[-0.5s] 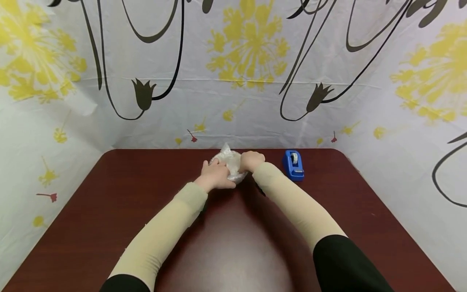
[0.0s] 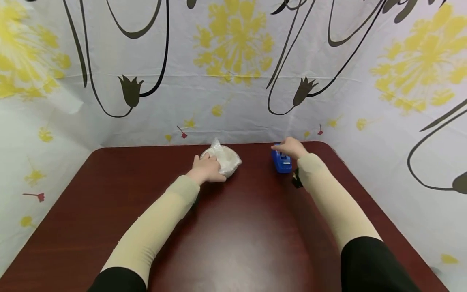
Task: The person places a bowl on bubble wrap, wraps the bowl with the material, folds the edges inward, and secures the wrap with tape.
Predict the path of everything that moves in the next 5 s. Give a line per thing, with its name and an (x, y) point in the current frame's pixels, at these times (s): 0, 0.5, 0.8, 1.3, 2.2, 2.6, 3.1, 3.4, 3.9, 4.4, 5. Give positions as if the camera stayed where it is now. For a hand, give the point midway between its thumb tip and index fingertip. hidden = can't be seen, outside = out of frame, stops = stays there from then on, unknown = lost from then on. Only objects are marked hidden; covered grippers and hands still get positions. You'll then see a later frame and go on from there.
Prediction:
piece of clear tape: hidden hidden hidden hidden (285, 161) (288, 164) (288, 168) (288, 169) (288, 170) (289, 173) (282, 152)
right hand: (279, 153) (292, 162) (289, 160) (289, 159) (293, 158) (295, 162) (293, 175) (293, 176) (294, 176) (295, 177) (288, 153)

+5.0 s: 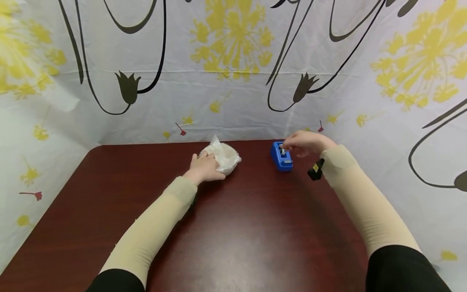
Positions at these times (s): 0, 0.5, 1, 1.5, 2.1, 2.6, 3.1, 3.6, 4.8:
piece of clear tape: (282, 149) (227, 149) (222, 157) (222, 157) hidden hidden hidden hidden hidden
right hand: (288, 150) (231, 148) (226, 157) stops

